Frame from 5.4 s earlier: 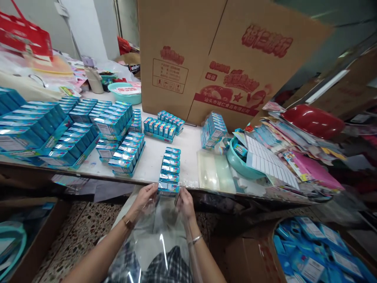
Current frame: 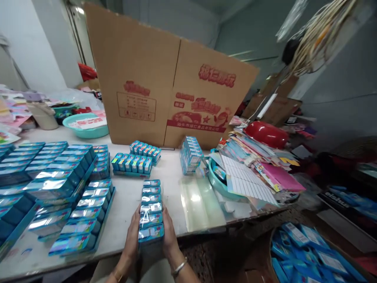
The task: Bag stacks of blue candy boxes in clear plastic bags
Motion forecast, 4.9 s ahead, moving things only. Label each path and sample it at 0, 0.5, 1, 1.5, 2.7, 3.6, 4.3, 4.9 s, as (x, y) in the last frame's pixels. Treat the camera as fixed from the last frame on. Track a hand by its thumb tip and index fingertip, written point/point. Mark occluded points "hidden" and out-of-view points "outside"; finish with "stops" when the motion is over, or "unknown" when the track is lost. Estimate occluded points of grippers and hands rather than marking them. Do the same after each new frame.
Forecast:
tray of blue candy boxes: (151, 211) (200, 138) stops
clear plastic bag: (151, 214) (200, 140) stops
clear plastic bag: hidden hidden hidden hidden (199, 201) (154, 265) outside outside

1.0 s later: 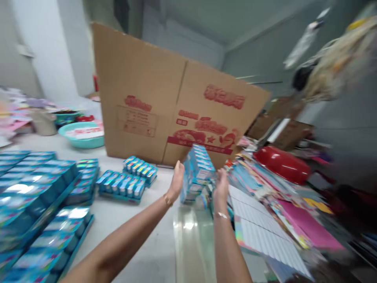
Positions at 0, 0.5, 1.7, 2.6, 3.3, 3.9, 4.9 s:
clear plastic bag: hidden hidden (199, 250) outside outside hidden outside
left hand: (180, 176)/(180, 167) outside (159, 276)/(163, 258) outside/(165, 252) outside unknown
right hand: (228, 183)/(223, 177) (93, 273)/(105, 248) (206, 250)/(202, 260) outside unknown

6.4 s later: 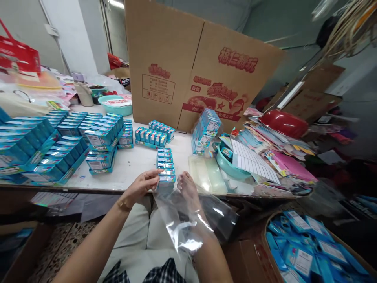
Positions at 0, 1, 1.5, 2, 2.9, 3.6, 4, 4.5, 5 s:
tray of blue candy boxes: (166, 166) (165, 180) (167, 154) (167, 154) (164, 168) (165, 169) (176, 151) (185, 139) (185, 139)
clear plastic bag: (188, 219) (165, 241) (165, 129) (166, 150) (164, 169) (165, 171) (176, 151) (185, 139) (185, 139)
left hand: (157, 181)/(162, 172) (154, 193)/(152, 201) (160, 141)/(157, 145) (162, 151)/(155, 153) (159, 149)/(159, 147) (144, 161)/(145, 161) (174, 151)/(172, 150) (160, 151)/(161, 153) unknown
right hand: (182, 176)/(183, 180) (177, 191)/(173, 197) (177, 141)/(176, 148) (171, 153)/(174, 156) (176, 154)/(175, 152) (187, 166)/(184, 164) (180, 161)/(181, 160) (166, 163)/(173, 158) (160, 142)/(161, 143)

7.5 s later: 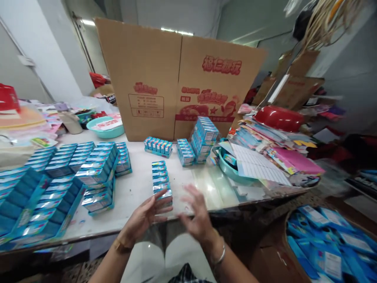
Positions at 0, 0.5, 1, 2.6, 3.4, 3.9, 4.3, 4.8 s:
clear plastic bag: (174, 212) (175, 200) (168, 218) hidden (171, 222) (146, 223) (166, 216) (156, 221)
left hand: (156, 196)/(166, 191) (155, 193)/(163, 188) (153, 193)/(152, 199) unknown
right hand: (178, 213)/(178, 195) (184, 199)/(187, 203) (183, 198)/(187, 205) unknown

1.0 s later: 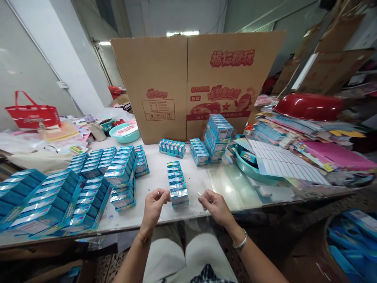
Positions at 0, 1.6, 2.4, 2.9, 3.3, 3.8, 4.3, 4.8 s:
clear plastic bag: (186, 216) hidden (188, 219) (165, 220) (183, 214) (174, 218) (166, 224) (183, 244)

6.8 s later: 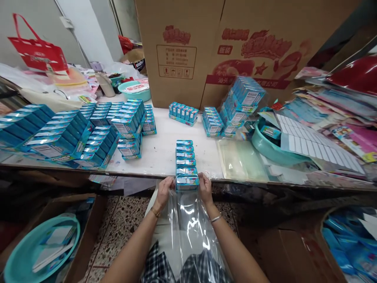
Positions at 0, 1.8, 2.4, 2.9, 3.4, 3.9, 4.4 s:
tray of blue candy boxes: (186, 164) (184, 134) (183, 135) (183, 135) (182, 132) (187, 150) (187, 151)
clear plastic bag: (190, 232) (190, 123) (183, 131) (183, 132) (182, 129) (187, 155) (188, 156)
left hand: (172, 177)/(173, 188) (176, 128)/(174, 136) (176, 132)/(173, 141) (172, 130)/(171, 133) (173, 122)/(180, 129) (181, 141)/(177, 134) (178, 127)/(180, 133)
right hand: (200, 175)/(198, 184) (192, 125)/(191, 134) unknown

